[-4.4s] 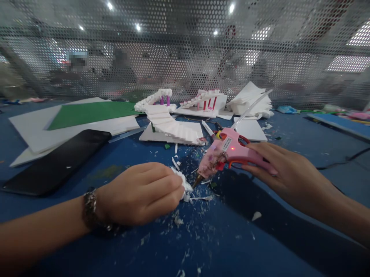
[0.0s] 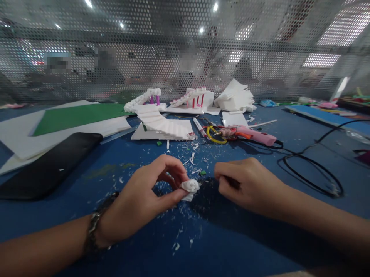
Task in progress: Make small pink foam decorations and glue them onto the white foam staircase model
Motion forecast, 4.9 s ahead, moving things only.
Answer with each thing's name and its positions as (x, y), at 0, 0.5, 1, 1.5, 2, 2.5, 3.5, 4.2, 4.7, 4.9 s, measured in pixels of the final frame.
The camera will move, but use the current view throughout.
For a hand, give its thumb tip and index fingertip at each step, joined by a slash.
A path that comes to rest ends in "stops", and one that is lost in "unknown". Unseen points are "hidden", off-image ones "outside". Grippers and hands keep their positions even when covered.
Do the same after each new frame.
small white rolled foam piece: (190, 187) (187, 180) (189, 186) (190, 185) (191, 186) (189, 182) (193, 192) (196, 196) (196, 199) (197, 200)
left hand: (182, 188)/(181, 177) (178, 180)/(176, 170) (176, 187)/(180, 175) (177, 187)/(181, 175) (181, 188)/(182, 172) (181, 183)/(179, 167) (179, 192)/(184, 182) (182, 198)/(187, 187) (186, 199)/(190, 192) (183, 200)/(190, 196)
right hand: (219, 179)/(219, 188) (203, 176)/(208, 184) (207, 183)/(211, 189) (204, 181)/(223, 202) (206, 179)/(217, 196) (209, 179)/(205, 178) (203, 192)/(193, 197) (199, 198)/(205, 200) stops

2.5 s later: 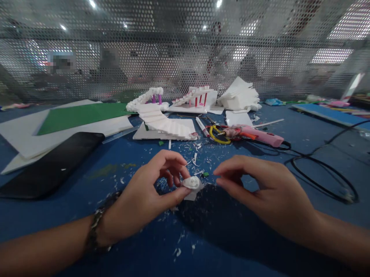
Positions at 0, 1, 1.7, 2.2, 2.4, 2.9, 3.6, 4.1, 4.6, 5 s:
small white rolled foam piece: (192, 185) (196, 195) (199, 199) (199, 203) (200, 203) (201, 209) (199, 202) (194, 190) (197, 192) (200, 195)
left hand: (183, 186)/(182, 169) (181, 194)/(186, 184) (184, 201)/(190, 190) (188, 202)/(193, 195) (185, 203)/(192, 199) (187, 207)/(195, 206) (184, 199)/(190, 195) (184, 187)/(181, 172) (182, 187)/(182, 170) (186, 193)/(186, 176)
right hand: (213, 182)/(208, 181) (206, 195)/(196, 200) (202, 202)/(209, 203) (202, 201)/(208, 204) (202, 202)/(209, 205) (204, 200)/(211, 205) (220, 186)/(221, 196) (214, 178)/(213, 188) (208, 183)/(218, 207) (196, 209)/(194, 194)

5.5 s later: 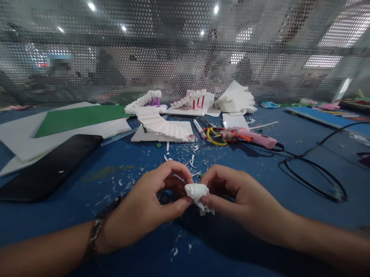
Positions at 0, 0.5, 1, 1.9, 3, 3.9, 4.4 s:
pink hot glue gun: (247, 136) (247, 136) (247, 136) (247, 136) hidden (317, 144) (317, 144)
small white rolled foam piece: (197, 193) (199, 194) (199, 196) (184, 175) (186, 177) (186, 175) (184, 169)
left hand: (184, 197)/(188, 184) (181, 193)/(185, 192) (180, 195)/(186, 196) (165, 173)/(164, 179) (168, 175)/(165, 181) (168, 175)/(165, 179) (166, 169)/(162, 171)
right hand: (193, 199)/(197, 198) (197, 197)/(200, 199) (201, 196)/(201, 200) (228, 163)/(234, 171) unknown

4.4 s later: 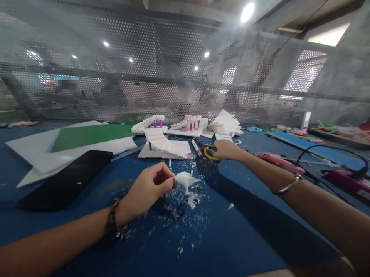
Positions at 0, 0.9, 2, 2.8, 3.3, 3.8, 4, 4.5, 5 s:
small white rolled foam piece: (185, 180) (190, 134) (195, 143) (197, 148) (197, 150) (198, 154) (198, 155) stops
scissors with yellow and red handles: (209, 152) (233, 175) (225, 174) (224, 177) stops
left hand: (171, 180)/(167, 182) (175, 136)/(173, 138) (183, 151)/(181, 152) (187, 156)/(184, 156) (186, 159)/(184, 157) (188, 163)/(186, 160) (188, 165)/(186, 162) (187, 166)/(186, 163) (189, 167)/(187, 165)
right hand: (205, 153)/(205, 149) (223, 194)/(210, 193) (213, 194)/(204, 189) (207, 183)/(222, 192) (209, 185)/(220, 194) (211, 183)/(228, 195) (208, 183)/(230, 195) (207, 182)/(228, 195) (208, 191)/(223, 194)

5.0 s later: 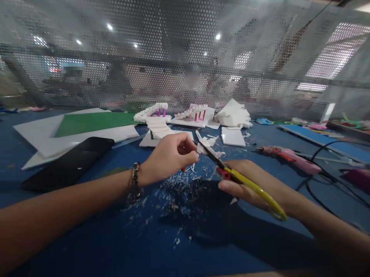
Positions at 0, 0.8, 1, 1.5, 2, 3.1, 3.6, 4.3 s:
small white rolled foam piece: (201, 148) (201, 150) (200, 149) (200, 148) (201, 151) (204, 177) (204, 183) (206, 182)
scissors with yellow and red handles: (228, 171) (229, 170) (229, 171) (230, 167) (227, 170) (229, 180) stops
left hand: (190, 159)/(188, 156) (191, 158)/(190, 157) (190, 159)/(188, 157) (191, 157)/(189, 156) (190, 159)/(188, 157) (201, 179)/(193, 175) (206, 186)/(195, 183) (204, 183)/(195, 181)
right hand: (210, 185)/(226, 188) (207, 176)/(230, 191) (208, 181)/(226, 193) (208, 172)/(232, 185) (205, 173)/(228, 190) (195, 194)/(197, 170) (200, 190)/(201, 185) (203, 195)/(199, 172)

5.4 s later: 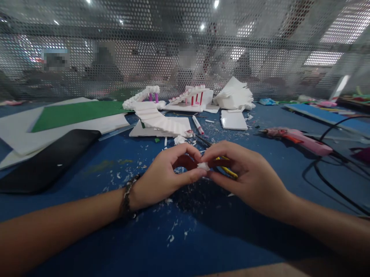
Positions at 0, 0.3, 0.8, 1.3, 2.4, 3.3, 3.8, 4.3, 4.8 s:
small white rolled foam piece: (203, 167) (206, 165) (205, 166) (206, 158) (203, 162) (202, 161) (202, 160) (202, 163) (192, 143)
scissors with yellow and red handles: (223, 165) (223, 165) (223, 165) (223, 165) (223, 165) (223, 165) (223, 165) (223, 165) (221, 155)
left hand: (203, 174)/(198, 166) (200, 169)/(197, 164) (197, 171)/(194, 164) (199, 176)/(198, 158) (196, 167)/(196, 161) (201, 164)/(196, 162) (201, 163)/(197, 164) (199, 167)/(198, 158) (186, 144)/(187, 146)
right hand: (204, 173)/(198, 167) (201, 172)/(196, 161) (203, 173)/(195, 163) (204, 155)/(199, 150) (201, 161)/(197, 157) (202, 162)/(199, 162) (204, 160)/(200, 164) (203, 159)/(201, 163) (221, 159)/(226, 160)

